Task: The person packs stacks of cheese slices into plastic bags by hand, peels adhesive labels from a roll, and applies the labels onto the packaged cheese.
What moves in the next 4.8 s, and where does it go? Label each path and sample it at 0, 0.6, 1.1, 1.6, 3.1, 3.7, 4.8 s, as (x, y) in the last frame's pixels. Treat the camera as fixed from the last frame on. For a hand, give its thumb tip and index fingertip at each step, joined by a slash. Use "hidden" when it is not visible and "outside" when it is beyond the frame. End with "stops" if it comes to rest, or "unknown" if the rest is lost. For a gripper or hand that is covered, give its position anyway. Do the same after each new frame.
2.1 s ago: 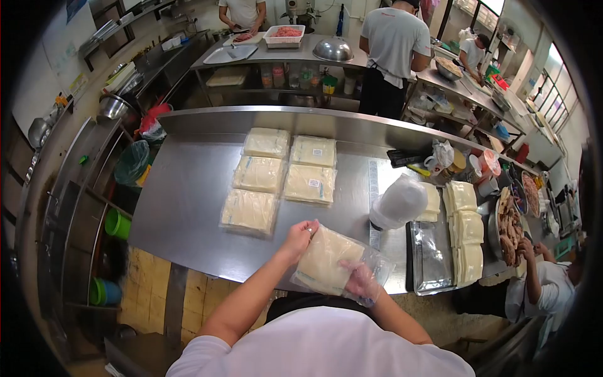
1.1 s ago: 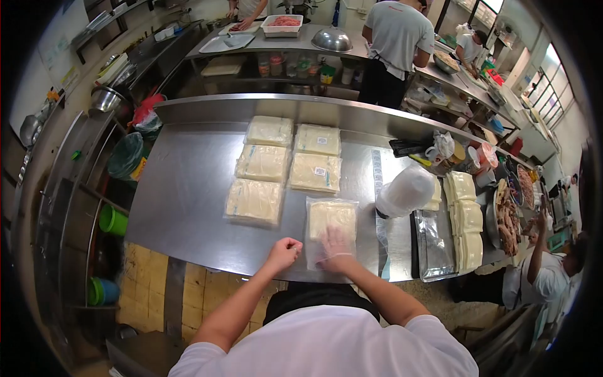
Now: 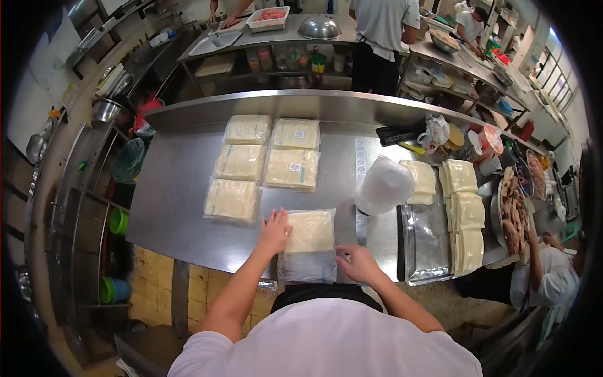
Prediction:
bagged stack of cheese slices: (309, 236) (309, 235) (307, 225) (294, 213) (297, 132) stops
clear plastic bag: hidden hidden hidden hidden hidden (411, 160) (382, 252)
left hand: (289, 228)/(284, 213) (291, 261)/(295, 267) (314, 258)/(311, 231) (283, 212)/(290, 209) (272, 136)/(270, 133) (334, 216)/(335, 213) (374, 257)/(374, 247)
right hand: (336, 259)/(339, 249) (330, 256)/(328, 262) (319, 233)/(333, 223) (306, 197)/(308, 192) (321, 131)/(327, 117) (457, 159)/(453, 156) (413, 197)/(414, 172)

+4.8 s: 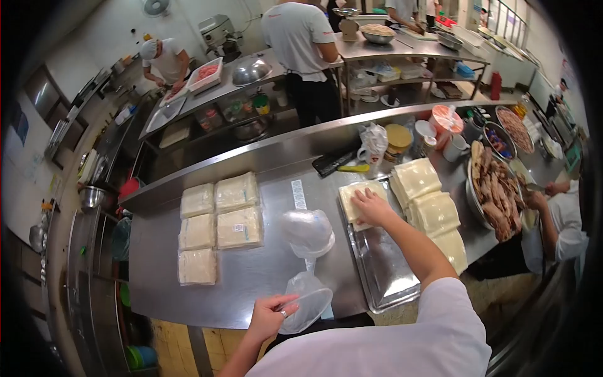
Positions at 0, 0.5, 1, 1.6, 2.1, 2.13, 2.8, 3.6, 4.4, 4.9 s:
stack of cheese slices: (363, 201) (366, 195) (397, 179) (272, 315) (281, 303) (282, 303) (303, 295) (293, 285) (324, 302) (343, 307)
clear plastic bag: (305, 302) (293, 296) (269, 290) (247, 277) (254, 289) (255, 288) (276, 289) (267, 284) (312, 314) (331, 320)
left hand: (297, 308)/(297, 298) (288, 293)/(287, 287) (259, 285)/(260, 280) (251, 291)/(255, 282) (242, 311)/(239, 306) (244, 311)/(241, 307) (270, 312)/(267, 311) (275, 301)/(273, 293) (291, 338)/(283, 337) (310, 355)/(303, 354)
right hand: (360, 224)/(353, 198) (362, 202)/(357, 191) (414, 180)/(404, 168) (272, 328)/(266, 305) (275, 316)/(278, 297) (276, 315)/(279, 296) (302, 304)/(306, 291) (283, 307)/(283, 292) (322, 313)/(326, 298) (336, 319)/(341, 309)

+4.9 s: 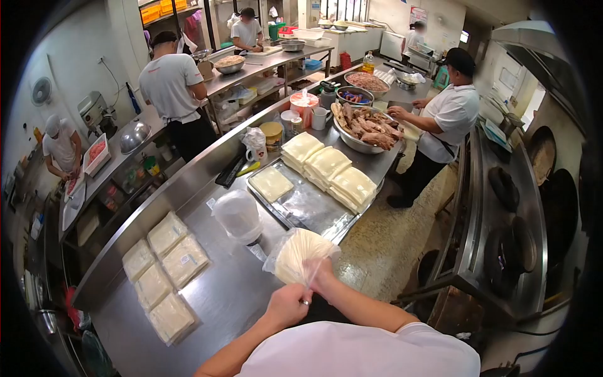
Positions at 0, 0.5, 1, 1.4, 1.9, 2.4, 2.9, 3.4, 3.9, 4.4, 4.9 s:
stack of cheese slices: (303, 255) (297, 246) (283, 252) (295, 273) (294, 264) (257, 276) (239, 283) (241, 284) (228, 284) (230, 288) (246, 287)
clear plastic bag: (300, 257) (296, 249) (281, 257) (298, 275) (298, 267) (254, 279) (236, 285) (237, 286) (230, 288) (233, 290) (251, 287)
left hand: (308, 293)/(302, 296) (312, 289)/(306, 293) (303, 269)/(297, 258) (274, 249)/(264, 243) (261, 266)/(266, 274) (267, 304)/(256, 306) (254, 309)/(248, 312) (264, 310)/(264, 312) (242, 288)/(237, 289) (241, 291)/(234, 289) (220, 304)/(226, 306)
right hand: (304, 260)/(302, 252) (307, 247)/(301, 244) (290, 269)/(285, 259) (293, 276)/(287, 266) (298, 273)/(291, 263) (256, 279)/(253, 273) (242, 286)/(239, 284) (242, 285)/(243, 284) (245, 292)/(238, 292) (247, 294)/(241, 291) (255, 288)/(245, 282)

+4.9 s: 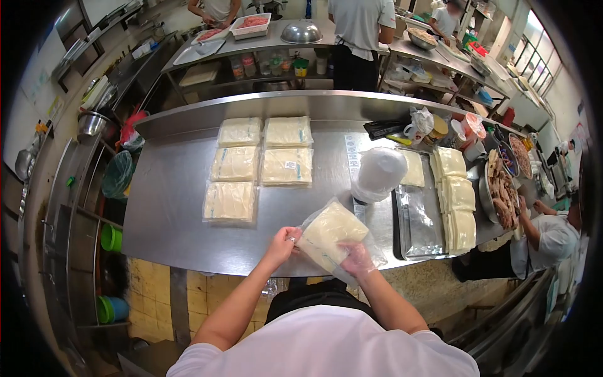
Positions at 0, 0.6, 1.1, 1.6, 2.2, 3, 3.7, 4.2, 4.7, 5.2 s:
stack of cheese slices: (333, 236) (307, 212) (305, 211) (310, 236) (305, 235) (295, 189) (287, 165) stops
clear plastic bag: (337, 240) (309, 217) (305, 215) (312, 242) (307, 239) (295, 189) (287, 165) stops
label strip with blue backing: (360, 211) (360, 211) (360, 211) (360, 211) (360, 211) (360, 211) (360, 211) (360, 211) (377, 247) (387, 250)
left hand: (298, 231)/(300, 237) (283, 244)/(285, 245) (283, 222)/(282, 219) (297, 274)/(302, 267) (329, 262)/(316, 234) (270, 183)/(272, 179) (265, 170)/(263, 172) (324, 230)/(325, 229) (374, 259)/(370, 260) (378, 253)/(376, 258)
right hand: (340, 244)/(335, 231) (305, 236)/(302, 214) (338, 216)/(333, 208) (344, 260)/(337, 257) (322, 238)/(329, 238) (308, 187)/(308, 184) (306, 168)/(312, 163) (376, 255)/(385, 250) (370, 278)/(382, 270) (379, 266)/(376, 268)

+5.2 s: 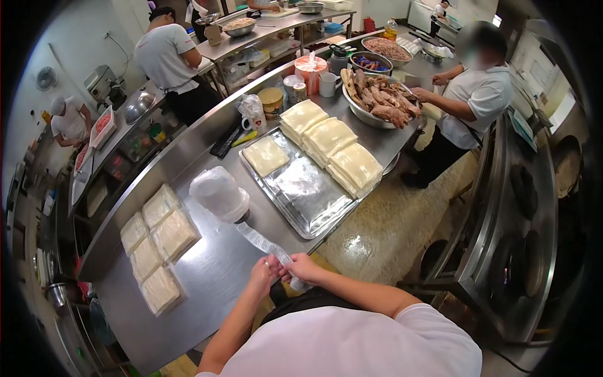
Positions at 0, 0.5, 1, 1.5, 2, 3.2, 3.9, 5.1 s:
label strip with blue backing: (273, 250) (277, 260) (250, 264) (217, 276) (194, 281) (195, 263) (200, 268) (196, 261)
small white printed label: hidden hidden hidden (219, 286) (198, 294) (172, 233) stops
left hand: (272, 256)/(276, 260) (289, 276)/(293, 275) (238, 263)/(245, 262) (200, 283)/(211, 284) (186, 289)/(192, 295) (186, 283)/(183, 268) (186, 278)/(192, 270) (181, 270)/(188, 264)
right hand: (282, 265)/(283, 268) (278, 246)/(268, 251) (256, 277)/(258, 274) (207, 293)/(202, 286) (182, 304)/(179, 303) (174, 279)/(169, 271) (185, 284)/(181, 283) (178, 274)/(171, 268)

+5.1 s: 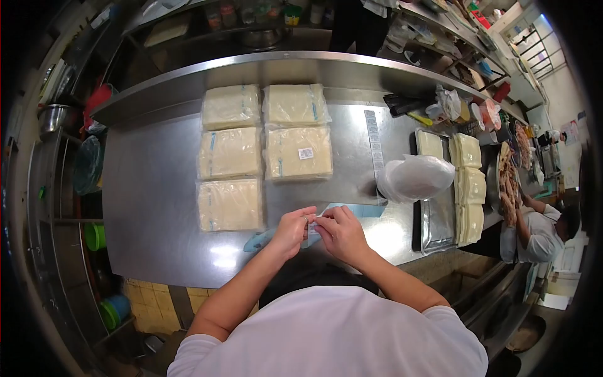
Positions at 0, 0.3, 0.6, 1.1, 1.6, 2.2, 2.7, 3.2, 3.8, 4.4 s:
label strip with blue backing: (325, 211) (320, 216) (324, 230) (314, 231) (320, 231) (319, 220) (328, 257) (329, 259) (326, 251) (339, 244)
small white printed label: (312, 224) (313, 227) (319, 240) (339, 224) (298, 99) (297, 105) stops
left hand: (310, 217)/(315, 209) (311, 217)/(313, 211) (319, 229)/(318, 221) (313, 226)/(316, 217) (318, 234)/(321, 225) (316, 230)/(319, 215) (320, 262)/(330, 251) (323, 261)/(330, 252) (326, 240)/(331, 233) (329, 248)/(334, 236)
right hand: (321, 230)/(318, 219) (319, 234)/(318, 225) (325, 247)/(325, 242) (328, 224)/(332, 219) (297, 102)/(299, 98) (332, 211)/(334, 198) (335, 262)/(335, 256) (331, 264)/(333, 258) (327, 259)/(327, 250) (333, 270)/(333, 266)

